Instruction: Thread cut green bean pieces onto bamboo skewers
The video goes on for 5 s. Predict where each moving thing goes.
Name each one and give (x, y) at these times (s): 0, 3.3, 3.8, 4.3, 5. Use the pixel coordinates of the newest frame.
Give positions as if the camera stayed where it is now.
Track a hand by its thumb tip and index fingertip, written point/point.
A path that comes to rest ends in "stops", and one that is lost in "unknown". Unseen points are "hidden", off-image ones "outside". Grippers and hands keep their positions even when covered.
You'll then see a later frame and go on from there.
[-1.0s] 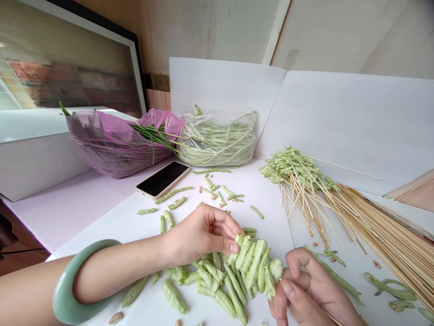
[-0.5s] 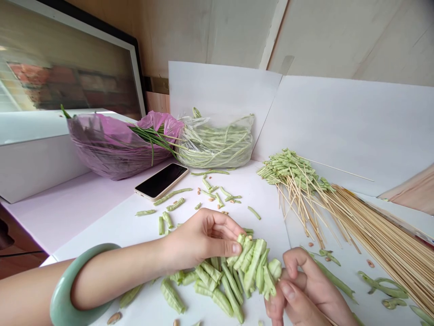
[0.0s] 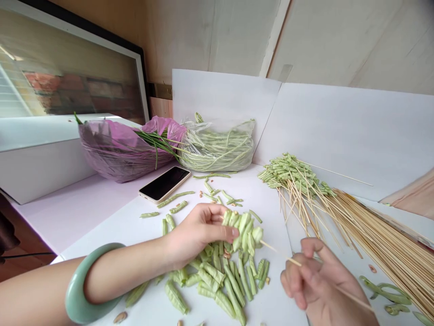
bamboo skewer loaded with green beans: (254, 237) (227, 210) (230, 204) (227, 209) (236, 203)
left hand: (244, 233)/(235, 231) (234, 213)/(223, 209) (233, 213)/(223, 197) (225, 200)/(219, 197) (208, 178)/(207, 185)

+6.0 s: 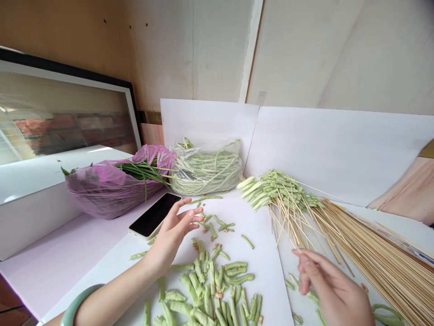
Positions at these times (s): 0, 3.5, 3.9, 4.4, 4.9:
bamboo skewer: hidden (349, 233) (276, 199) (264, 192) (278, 191)
left hand: (196, 209)/(193, 201) (208, 262)/(217, 263) (208, 260)/(218, 261) (208, 259)/(217, 260) (209, 252)/(215, 255)
right hand: (303, 259)/(294, 256) (364, 226)/(363, 213) (295, 178)/(299, 174) (256, 171)/(268, 169) (264, 201)/(269, 203)

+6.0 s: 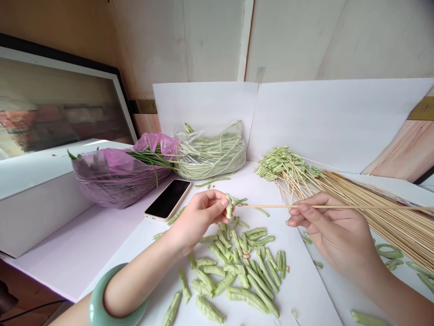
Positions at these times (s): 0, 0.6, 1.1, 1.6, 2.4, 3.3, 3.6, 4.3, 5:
bamboo skewer: (325, 207) (328, 217) (328, 218) (329, 225) (330, 232) (328, 233) stops
cut green bean piece: (229, 207) (235, 209) (236, 210) (235, 213) (235, 216) (236, 218) (237, 219) (239, 225) (248, 240)
left hand: (234, 199)/(229, 208) (241, 204)/(239, 208) (243, 207)/(241, 207) (245, 210)/(240, 214) (246, 212)/(239, 218) (246, 216)/(240, 217) (248, 218)/(242, 217) (251, 227)/(244, 220) (263, 246)/(254, 237)
right hand: (300, 205)/(300, 207) (298, 213)/(297, 217) (298, 213)/(298, 219) (290, 218)/(295, 226) (284, 221)/(289, 231) (279, 223)/(281, 228) (280, 224)/(282, 230) (278, 224)/(282, 234) (273, 230)/(276, 242)

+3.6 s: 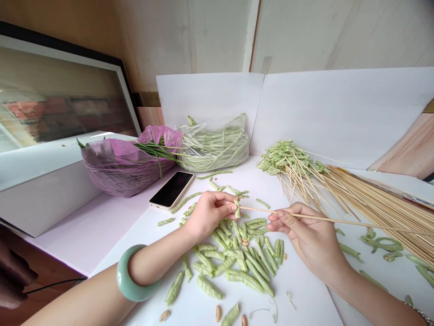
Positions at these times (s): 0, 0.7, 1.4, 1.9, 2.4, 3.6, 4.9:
bamboo skewer: (325, 220) (326, 217) (325, 218) (330, 208) (329, 211) (322, 226) (322, 230)
cut green bean piece: (237, 207) (239, 213) (247, 227) (269, 219) (271, 215) (257, 215) (255, 213)
left hand: (248, 206)/(242, 206) (251, 215)/(245, 209) (261, 231)/(254, 225) (241, 268)/(241, 253) (245, 217)/(246, 218) (251, 212)/(244, 207) (249, 211)/(243, 211)
right hand: (279, 212)/(281, 219) (277, 212)/(281, 223) (272, 219)/(275, 230) (300, 199)/(307, 218) (306, 199)/(315, 220) (296, 219)/(296, 231) (293, 220)/(292, 231)

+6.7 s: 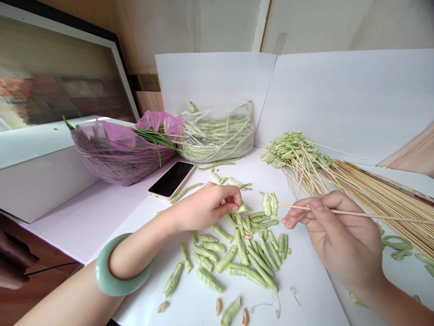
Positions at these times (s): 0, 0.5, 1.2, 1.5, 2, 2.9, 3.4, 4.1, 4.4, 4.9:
bamboo skewer: (336, 212) (332, 225) (331, 228) (330, 231) (331, 231) (333, 217) (332, 218) (325, 234) (325, 238) (327, 218)
cut green bean piece: (274, 205) (270, 207) (271, 206) (267, 210) (261, 212) (274, 212) (273, 203) (271, 210) (267, 215) (267, 208)
cut green bean piece: (267, 204) (262, 205) (263, 205) (260, 209) (255, 211) (267, 211) (266, 203) (264, 208) (260, 213) (260, 207)
cut green bean piece: (243, 207) (241, 199) (241, 197) (244, 200) (249, 208) (259, 210) (259, 200) (256, 204) (253, 209) (253, 203)
cut green bean piece: hidden hidden hidden hidden hidden (233, 221) (242, 197) (243, 195) (245, 201) (247, 200)
left hand: (237, 207)/(240, 213) (253, 198)/(247, 194) (254, 196)/(248, 195) (256, 201)/(249, 197) (260, 210)/(255, 203) (225, 221)/(233, 225) (250, 208)/(245, 204) (256, 212)/(241, 203) (260, 218)/(243, 207) (262, 223)/(244, 205)
right hand: (310, 201)/(313, 217) (315, 216)/(316, 229) (314, 216)/(309, 228) (307, 222)/(300, 235) (296, 218)/(295, 230) (310, 205)/(315, 227) (313, 208)/(315, 222) (310, 228)/(304, 239) (305, 235)/(312, 245) (305, 211)/(306, 224)

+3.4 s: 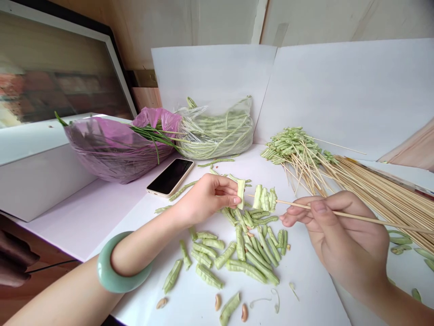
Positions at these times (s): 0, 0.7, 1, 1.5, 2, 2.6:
bamboo skewer: (332, 213) (326, 230) (325, 234) (328, 213) (323, 220) (324, 227)
cut green bean piece: (273, 199) (270, 206) (267, 211) (266, 204) (259, 206) (258, 211)
cut green bean piece: (265, 199) (263, 204) (259, 209) (259, 203) (252, 203) (251, 208)
cut green bean piece: (258, 197) (255, 201) (252, 205) (252, 199) (246, 200) (245, 205)
left hand: (249, 204)/(244, 200) (255, 208)/(240, 199) (259, 214)/(242, 203) (261, 219)/(243, 202) (261, 213)/(252, 207) (263, 220)/(252, 211)
right hand: (313, 204)/(315, 217) (310, 223)/(304, 235) (305, 230)/(311, 241) (305, 206)/(306, 220) (293, 211)/(299, 223) (295, 217)/(299, 232)

